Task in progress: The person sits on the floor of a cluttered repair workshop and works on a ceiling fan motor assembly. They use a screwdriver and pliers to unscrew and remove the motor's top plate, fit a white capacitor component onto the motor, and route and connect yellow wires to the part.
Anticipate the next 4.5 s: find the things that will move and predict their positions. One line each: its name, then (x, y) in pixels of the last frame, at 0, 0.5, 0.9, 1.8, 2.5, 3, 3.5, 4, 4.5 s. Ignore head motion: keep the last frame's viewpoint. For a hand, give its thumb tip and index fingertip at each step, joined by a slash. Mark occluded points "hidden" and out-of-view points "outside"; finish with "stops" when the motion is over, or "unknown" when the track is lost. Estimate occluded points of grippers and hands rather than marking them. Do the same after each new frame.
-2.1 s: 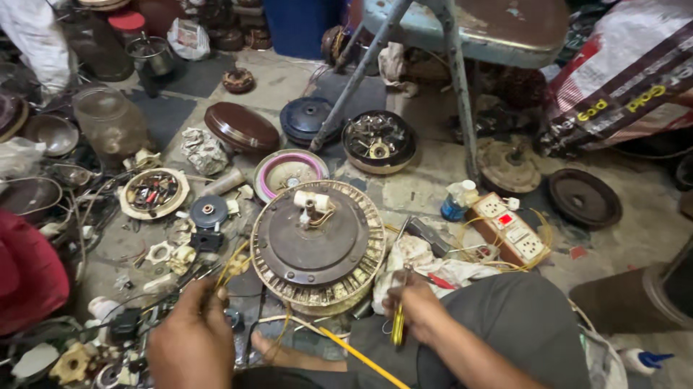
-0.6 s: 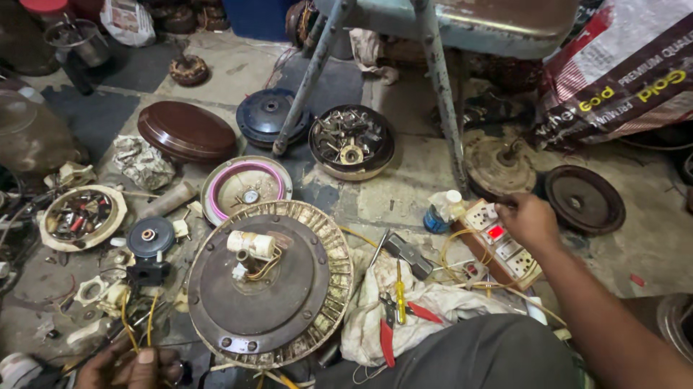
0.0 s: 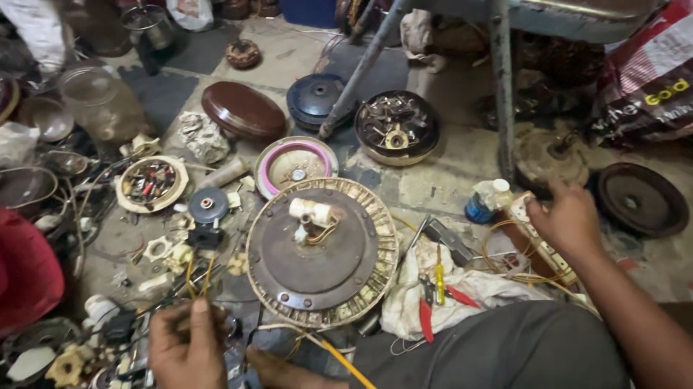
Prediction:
long yellow screwdriver with green handle: (349, 365) (349, 365) (432, 312) (339, 311) (315, 322) (295, 321) (360, 294) (368, 307) (356, 281)
yellow wire leads: (199, 277) (164, 266) (146, 275) (100, 290) (99, 297) (94, 299) (107, 309) (137, 348) (127, 347)
left hand: (200, 303)/(197, 307) (168, 294)/(168, 288) (139, 308)/(140, 297) (90, 320)/(93, 306) (92, 324)/(97, 316) (89, 326)/(92, 317) (89, 336)/(95, 332) (119, 369)/(116, 370) (114, 366)/(107, 363)
right hand: (523, 204)/(530, 185) (412, 368)/(405, 340) (432, 358)/(427, 323) outside/(301, 363) outside/(259, 373) (234, 378)/(239, 354) (288, 353)/(288, 339) (266, 319)/(256, 342) (272, 303)/(274, 331)

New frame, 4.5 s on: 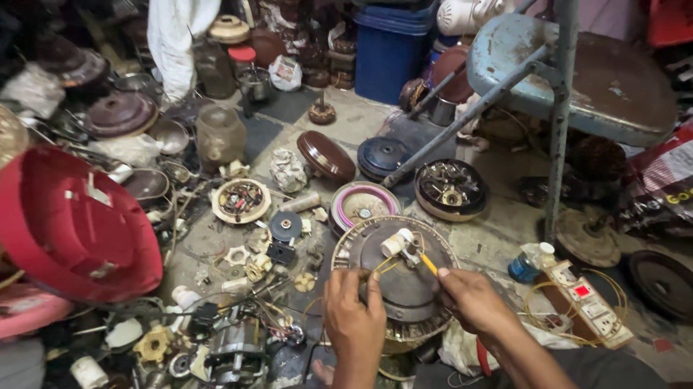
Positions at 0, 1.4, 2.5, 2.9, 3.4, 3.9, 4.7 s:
long yellow screwdriver with green handle: (455, 290) (485, 314) (483, 307) (485, 309) (486, 309) (497, 308) (510, 309)
grey fan motor with white capacitor: (398, 271) (434, 280) stops
yellow wire leads: (383, 266) (412, 291) (425, 293) (428, 295) (430, 296) (444, 290) (458, 290)
left hand: (375, 276)/(367, 275) (404, 299)/(397, 292) (418, 304)/(409, 297) (423, 309)/(413, 300) (424, 309)/(415, 298) (436, 303)/(428, 293) (449, 304)/(441, 294)
right hand: (441, 270)/(437, 292) (486, 297)/(477, 320) (485, 296)/(479, 321) (484, 298)/(478, 321) (484, 297)/(479, 320) (493, 297)/(486, 318) (503, 297)/(495, 320)

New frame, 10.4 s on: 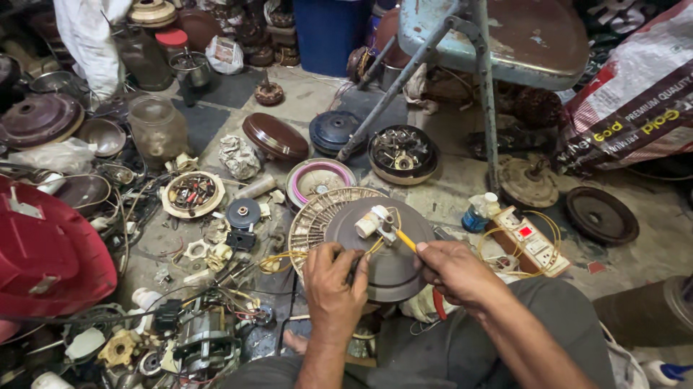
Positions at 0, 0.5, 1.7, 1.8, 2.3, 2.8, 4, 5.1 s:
yellow wire leads: (375, 247) (374, 247) (374, 249) (375, 248) (375, 250) (375, 249) (272, 238) (280, 232)
left hand: (366, 260)/(358, 252) (367, 262)/(360, 254) (365, 263)/(358, 255) (365, 264)/(359, 255) (365, 264)/(359, 256) (367, 265)/(361, 255) (276, 253)/(275, 250) (294, 231)/(301, 223)

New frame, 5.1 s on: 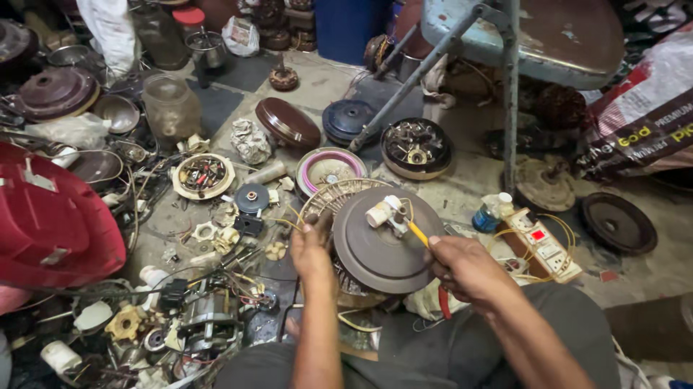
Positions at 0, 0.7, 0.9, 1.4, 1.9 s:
long yellow screwdriver with green handle: (437, 251) (436, 243) (435, 243) (420, 223) (410, 202)
grey fan motor with white capacitor: (389, 239) (391, 232) (389, 233) (376, 216) (367, 203)
yellow wire leads: (290, 220) (292, 218) (293, 217) (290, 205) (291, 186)
left hand: (304, 220)/(312, 212) (306, 218)/(315, 213) (310, 217)/(318, 211) (308, 206)/(314, 198) (306, 189)/(314, 185)
right hand: (433, 241)/(431, 262) (432, 233)/(429, 254) (430, 234)/(428, 255) (418, 214)/(418, 233) (407, 198)/(406, 216)

